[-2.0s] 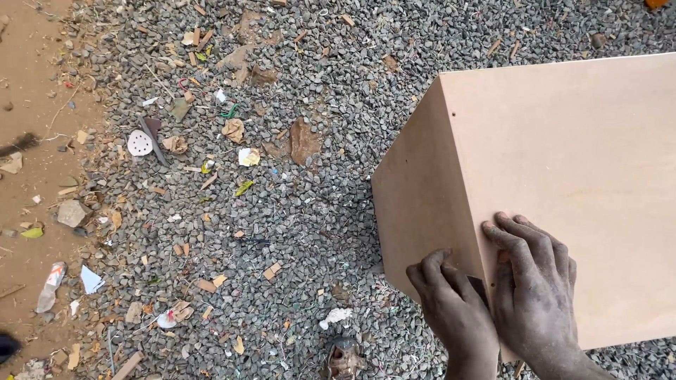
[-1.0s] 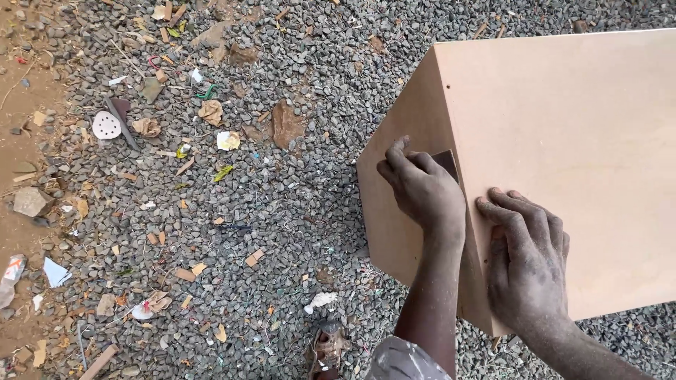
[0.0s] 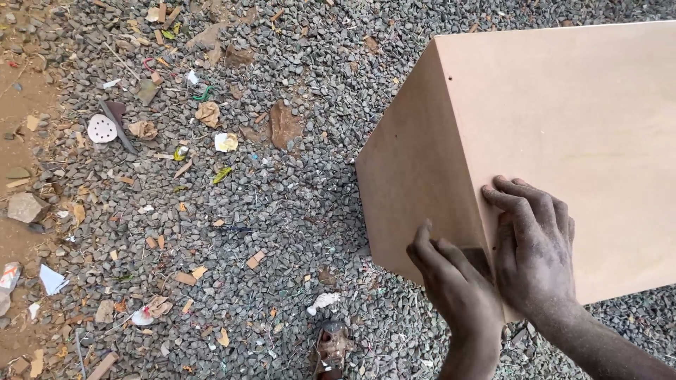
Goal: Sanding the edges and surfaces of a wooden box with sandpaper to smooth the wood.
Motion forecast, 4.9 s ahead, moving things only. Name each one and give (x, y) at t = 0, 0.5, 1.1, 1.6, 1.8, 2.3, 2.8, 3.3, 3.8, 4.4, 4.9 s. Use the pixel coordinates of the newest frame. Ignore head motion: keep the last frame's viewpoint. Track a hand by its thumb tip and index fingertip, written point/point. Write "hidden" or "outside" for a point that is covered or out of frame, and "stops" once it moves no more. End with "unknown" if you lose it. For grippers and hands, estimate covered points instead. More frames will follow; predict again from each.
folded dark sandpaper: (474, 263) (366, 371) (387, 332) (395, 335) (414, 331) (421, 314) (484, 304) (470, 233) (491, 298) (461, 232) (475, 280)
left hand: (441, 234)/(430, 214) (333, 327)/(333, 309) (403, 342)/(364, 311) (414, 351)/(368, 313) (404, 350)/(380, 312) (414, 332)/(406, 289) (492, 296)/(473, 253) (480, 239)/(467, 203) (489, 284)/(477, 241) (477, 242)/(464, 204) (485, 288)/(455, 243)
right hand: (496, 211)/(485, 191) (444, 340)/(464, 317) (413, 372)/(421, 346) outside/(429, 354) (432, 360)/(420, 347) (437, 364)/(482, 342) (494, 192)/(491, 166) (492, 191)/(491, 159) stops

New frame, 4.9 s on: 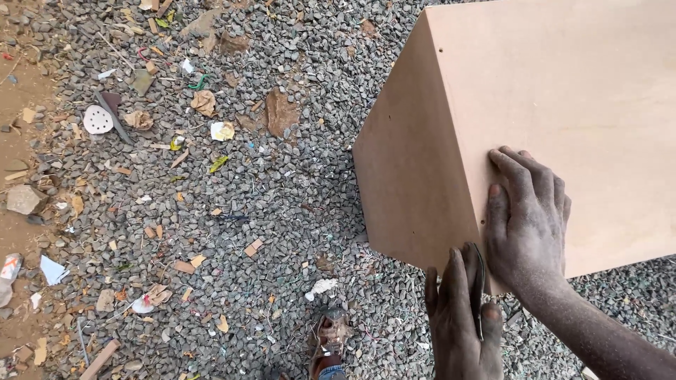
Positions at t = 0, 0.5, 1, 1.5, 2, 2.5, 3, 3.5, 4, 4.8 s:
folded dark sandpaper: (480, 287) (467, 222) (482, 298) (479, 235) (487, 281) (481, 258) (472, 237) (482, 290) (468, 226) (485, 273)
left hand: (490, 297)/(461, 248) (483, 247)/(455, 200) (494, 305)/(466, 256) (486, 260)/(463, 211) (493, 290)/(467, 238) (491, 280)/(468, 228) (490, 262)/(461, 211) (492, 301)/(464, 249) (485, 250)/(460, 199) (491, 282)/(469, 230)

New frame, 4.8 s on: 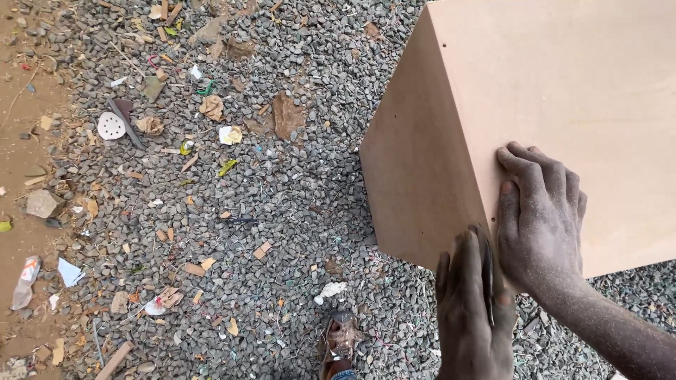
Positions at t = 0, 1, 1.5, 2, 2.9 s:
folded dark sandpaper: (487, 274) (483, 249) (496, 305) (478, 238) (491, 290)
left hand: (493, 283)/(469, 231) (497, 274)/(470, 224) (510, 314)/(484, 260) (498, 261)/(473, 212) (499, 301)/(480, 251)

